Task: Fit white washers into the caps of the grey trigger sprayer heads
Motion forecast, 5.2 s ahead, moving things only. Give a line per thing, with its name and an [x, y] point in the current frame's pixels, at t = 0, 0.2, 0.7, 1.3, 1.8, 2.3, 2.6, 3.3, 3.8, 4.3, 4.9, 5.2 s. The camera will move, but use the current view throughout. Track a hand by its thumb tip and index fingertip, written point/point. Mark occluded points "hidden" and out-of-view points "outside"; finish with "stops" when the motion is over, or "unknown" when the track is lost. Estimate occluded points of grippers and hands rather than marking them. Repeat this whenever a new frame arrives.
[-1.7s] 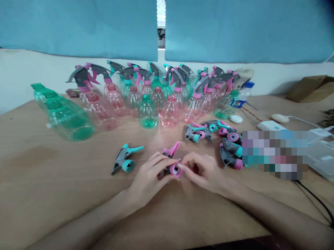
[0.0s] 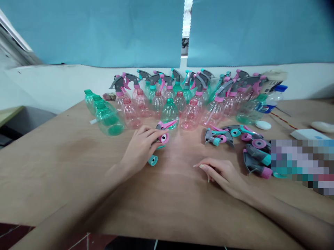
grey sprayer head with teal trigger and cap: [211, 137] [211, 137] [211, 137] [212, 135] [193, 155] [194, 155] stops
left hand: [164, 142]/[169, 133] [163, 143]/[167, 135] [190, 144]/[191, 140] [213, 151]/[222, 144] [196, 163]/[202, 155] [205, 165]/[204, 150] [207, 166]/[203, 150] [206, 164]/[204, 151] [204, 161]/[203, 152] [206, 163]/[203, 155] [201, 162]/[203, 152] [202, 166]/[206, 154]
right hand: [203, 167]/[197, 171] [203, 165]/[200, 173] [201, 171]/[203, 182] [210, 154]/[208, 164] [214, 148]/[208, 151] [211, 148]/[208, 152] [212, 154]/[207, 151] [208, 161]/[201, 156] [205, 162]/[199, 156] [203, 160]/[197, 159] [206, 156]/[206, 149] [203, 163]/[204, 148]

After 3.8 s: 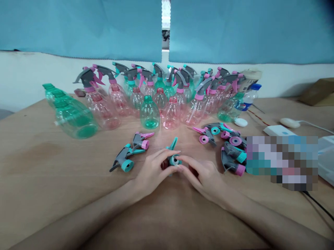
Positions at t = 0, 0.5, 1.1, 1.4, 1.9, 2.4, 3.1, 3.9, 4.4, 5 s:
white washer: [175, 160] [175, 161] [175, 160] [178, 163] [180, 164] hidden hidden [180, 162] hidden hidden
left hand: [181, 165]/[180, 155] [182, 168]/[180, 158] [178, 167]/[181, 155] [179, 170]/[184, 158] [181, 170]/[184, 159] [181, 169]/[185, 159] [183, 171]/[184, 161] [181, 168]/[185, 157] [179, 168]/[184, 161] [182, 169]/[184, 160]
right hand: [180, 167]/[176, 160] [179, 165]/[174, 164] [183, 160]/[183, 152] [180, 167]/[182, 151] [179, 167]/[182, 153] [181, 169]/[183, 152] [182, 166]/[183, 155] [179, 165]/[180, 152] [182, 169]/[180, 154] [182, 166]/[179, 155]

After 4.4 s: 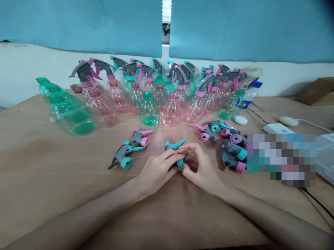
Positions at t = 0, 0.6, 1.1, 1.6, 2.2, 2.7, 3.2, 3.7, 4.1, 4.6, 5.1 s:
left hand: [180, 165]/[185, 158] [182, 166]/[184, 158] [183, 168]/[184, 158] [181, 164]/[182, 154] [179, 161]/[179, 151] [180, 162]/[182, 153] stops
right hand: [183, 166]/[181, 151] [182, 163]/[180, 152] [187, 165]/[185, 158] [185, 160]/[184, 152] [184, 156]/[183, 159] [183, 156]/[183, 162] [182, 157]/[187, 162] [183, 157]/[184, 159] [183, 157]/[182, 157] [184, 159]/[184, 158] [186, 158]/[186, 161]

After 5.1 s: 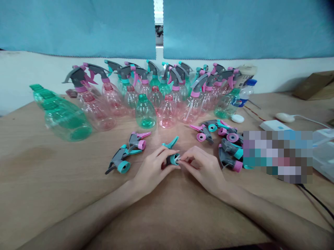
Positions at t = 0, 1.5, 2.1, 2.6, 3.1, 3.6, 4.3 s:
white washer: [177, 158] [177, 161] [177, 155] [177, 154] [178, 155] [176, 159] [169, 168]
left hand: [178, 164]/[179, 155] [175, 164]/[182, 156] [173, 159]/[176, 153] [176, 161]/[178, 154] [177, 161]/[178, 153] [176, 160]/[177, 154] [167, 173]/[171, 161]
right hand: [182, 160]/[182, 163] [181, 164]/[179, 153] [180, 161]/[182, 157] [179, 160]/[179, 155] [182, 157]/[184, 158] stops

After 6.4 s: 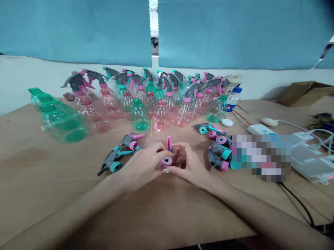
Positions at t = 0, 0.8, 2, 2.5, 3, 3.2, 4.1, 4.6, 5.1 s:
grey sprayer head with pink trigger and cap: [168, 157] [165, 163] [163, 162] [161, 161] [162, 160] stops
white washer: [167, 160] [172, 166] [168, 163] [166, 161] [168, 162] [168, 161] [169, 163] stops
left hand: [165, 166]/[172, 159] [168, 172]/[172, 161] [170, 167]/[170, 160] [166, 165]/[166, 158] [169, 165]/[168, 157] stops
right hand: [166, 170]/[173, 149] [164, 178]/[169, 159] [174, 161]/[177, 159] [170, 167]/[168, 160] [171, 164]/[166, 162] [171, 165]/[167, 162] [169, 171]/[170, 163] stops

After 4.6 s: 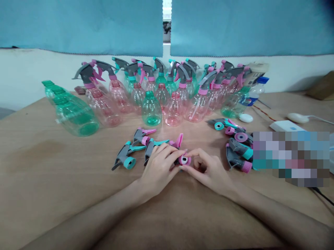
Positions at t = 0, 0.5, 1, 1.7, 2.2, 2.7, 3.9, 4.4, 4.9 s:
grey sprayer head with pink trigger and cap: [180, 157] [180, 158] [182, 157] [181, 157] [183, 157] [185, 159] [175, 154] [172, 149] [172, 148]
white washer: [185, 160] [185, 161] [188, 162] hidden hidden hidden [188, 154] [189, 152] [187, 151]
left hand: [184, 163]/[186, 154] [184, 164]/[186, 157] [188, 166]/[186, 160] [186, 165]/[188, 156] [191, 170]/[187, 164] [191, 171]/[189, 166] [183, 163]/[184, 154] [177, 157]/[179, 146] [175, 156]/[179, 145]
right hand: [184, 168]/[185, 160] [184, 170]/[186, 162] [185, 169]/[189, 166] [183, 172]/[186, 170] [185, 169]/[190, 171] [186, 170]/[191, 174] [188, 159]/[191, 161] [192, 152]/[184, 149] [190, 152]/[187, 154]

